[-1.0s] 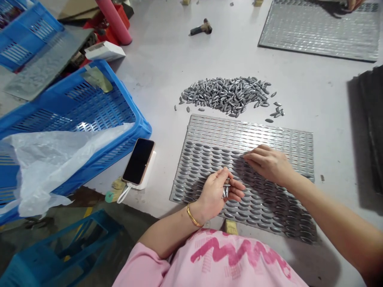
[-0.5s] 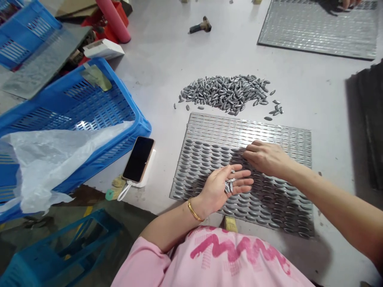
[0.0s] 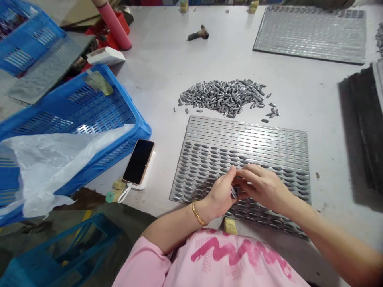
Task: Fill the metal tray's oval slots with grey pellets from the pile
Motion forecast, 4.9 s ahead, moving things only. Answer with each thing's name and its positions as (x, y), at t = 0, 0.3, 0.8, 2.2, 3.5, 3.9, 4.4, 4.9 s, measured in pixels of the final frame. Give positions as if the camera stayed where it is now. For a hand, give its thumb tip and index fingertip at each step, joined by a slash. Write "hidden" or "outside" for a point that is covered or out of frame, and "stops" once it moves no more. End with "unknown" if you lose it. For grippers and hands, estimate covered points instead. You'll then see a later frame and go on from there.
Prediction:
handful of grey pellets: (233, 192) (234, 191) (219, 174) (240, 196) (235, 176) (241, 183) (237, 178) (238, 177)
grey oval pellet: hidden (243, 173) (244, 153) hidden hidden hidden hidden hidden
left hand: (235, 166)/(245, 177) (244, 170)/(245, 179) (224, 165)/(226, 159) (237, 170)/(249, 177) (237, 174)/(242, 169) (245, 174)/(247, 174) (239, 173)/(244, 170) (239, 171)/(246, 169)
right hand: (241, 177)/(234, 175) (253, 178)/(246, 178) (253, 156)/(247, 156) (248, 196)/(234, 189) (258, 159)/(252, 160) (256, 159)/(254, 162) (256, 158)/(251, 158) (257, 159)/(253, 161)

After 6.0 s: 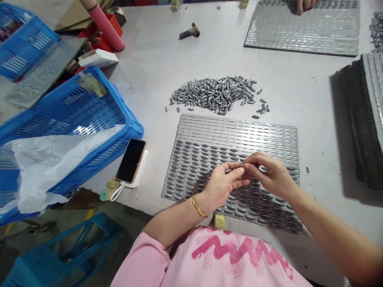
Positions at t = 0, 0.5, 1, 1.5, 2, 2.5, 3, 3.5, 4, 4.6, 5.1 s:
grey oval pellet: (243, 164) (249, 154) (241, 151) (241, 151) (241, 151) hidden hidden hidden hidden hidden hidden
grey oval pellet: hidden hidden hidden hidden hidden hidden (250, 166) (259, 162) (251, 155) (250, 152) hidden
left hand: (245, 169)/(243, 167) (239, 168)/(239, 166) (236, 174)/(237, 168) (233, 168)/(236, 166) (230, 168)/(232, 165) (230, 159)/(238, 162) (251, 170)/(248, 168) (249, 169)/(250, 171) (244, 166)/(242, 172) (244, 168)/(247, 172) (252, 171)/(249, 170)
right hand: (247, 166)/(246, 169) (254, 158)/(248, 158) (247, 153)/(242, 153) (248, 155)/(243, 154) (250, 153)/(245, 153) (247, 158)/(240, 153) (254, 171)/(251, 167) (266, 166)/(259, 165) (257, 158)/(253, 159) (256, 155)/(257, 160) (256, 158)/(253, 157)

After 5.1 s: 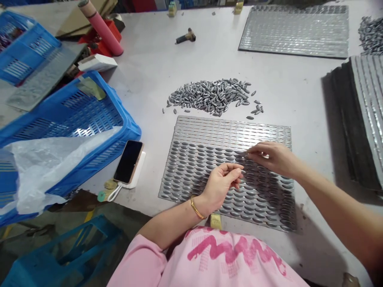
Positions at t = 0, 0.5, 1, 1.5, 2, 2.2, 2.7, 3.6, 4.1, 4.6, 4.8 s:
grey oval pellet: hidden (245, 164) (246, 154) (246, 152) (246, 151) (246, 152) hidden hidden hidden hidden hidden
left hand: (244, 170)/(242, 170) (249, 167)/(242, 169) (243, 168)/(243, 167) (241, 170)/(241, 169) (240, 171)/(239, 169) (241, 168)/(240, 168) (227, 151)/(241, 156) (240, 161)/(246, 164) (238, 162)/(243, 165) (222, 164)/(228, 166) (217, 163)/(223, 165)
right hand: (250, 157)/(247, 157) (251, 172)/(245, 166) (253, 154)/(249, 154) (252, 154)/(248, 155) (252, 155)/(248, 156) (252, 155)/(250, 158) (245, 178)/(234, 174) (262, 158)/(257, 159) (264, 158)/(257, 159) (265, 153)/(257, 154) (260, 126)/(262, 113)

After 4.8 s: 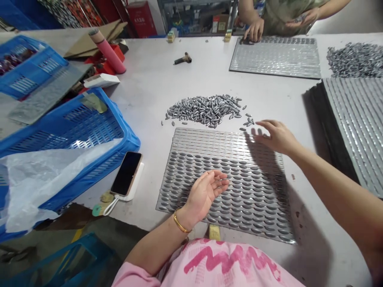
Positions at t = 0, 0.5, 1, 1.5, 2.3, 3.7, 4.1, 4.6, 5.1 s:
handful of grey pellets: hidden hidden (230, 110) (252, 108) (241, 192) (244, 194) (243, 194) (241, 189) (250, 195)
left hand: (214, 173)/(220, 175) (207, 170)/(212, 171) (208, 168)/(212, 170) (219, 146)/(223, 147) (243, 172)/(248, 181) (251, 182)/(255, 181) (249, 181)/(254, 182) (244, 176)/(253, 178) (250, 171)/(258, 187)
right hand: (254, 137)/(254, 125) (223, 118)/(226, 99) (225, 114)/(230, 110) (248, 93)/(249, 102) (249, 197)/(237, 186) (264, 167)/(260, 167) (258, 165)/(251, 165) (258, 168)/(249, 164) (256, 184)/(257, 188)

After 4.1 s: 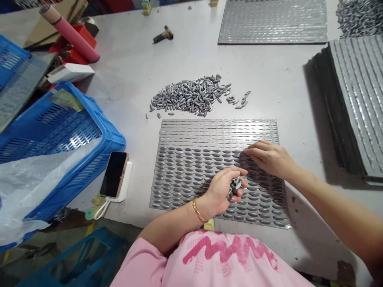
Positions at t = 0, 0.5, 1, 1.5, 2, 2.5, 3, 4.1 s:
handful of grey pellets: (235, 187) (232, 183) (241, 188) (244, 187) (245, 188) (247, 189) (244, 184) (246, 185)
grey oval pellet: hidden hidden hidden hidden (254, 171) (258, 174) (262, 154) hidden
left hand: (241, 173)/(246, 173) (235, 169)/(245, 169) (242, 163)/(250, 179) (244, 163)/(254, 180) (256, 168)/(252, 178) (260, 173)/(254, 180) (249, 171)/(257, 173) (245, 162)/(254, 176)
right hand: (251, 154)/(244, 154) (251, 158)/(241, 154) (247, 177)/(249, 180) (254, 176)/(250, 178) (258, 175)/(255, 174) (265, 183)/(258, 180) (270, 157)/(265, 158) (256, 173)/(251, 174)

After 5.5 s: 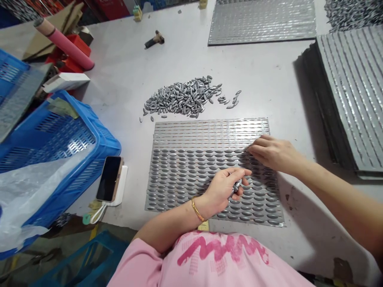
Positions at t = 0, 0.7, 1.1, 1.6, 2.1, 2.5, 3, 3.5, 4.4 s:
grey oval pellet: hidden hidden (251, 173) (269, 157) (264, 154) (263, 153) hidden hidden hidden
grey oval pellet: hidden hidden hidden hidden hidden hidden (248, 174) (258, 166) (263, 150)
left hand: (247, 171)/(251, 176) (243, 166)/(245, 176) (257, 175)/(248, 180) (250, 181)/(256, 176) (255, 180)/(251, 179) (245, 178)/(249, 173) (249, 169)/(242, 176) (250, 169)/(251, 174) (245, 167)/(251, 171)
right hand: (252, 151)/(252, 155) (248, 173)/(239, 167) (258, 182)/(252, 177) (274, 163)/(267, 157) (268, 155)/(264, 159) (270, 158)/(263, 159) (255, 179)/(249, 178) (267, 170)/(259, 169) (270, 154)/(261, 155)

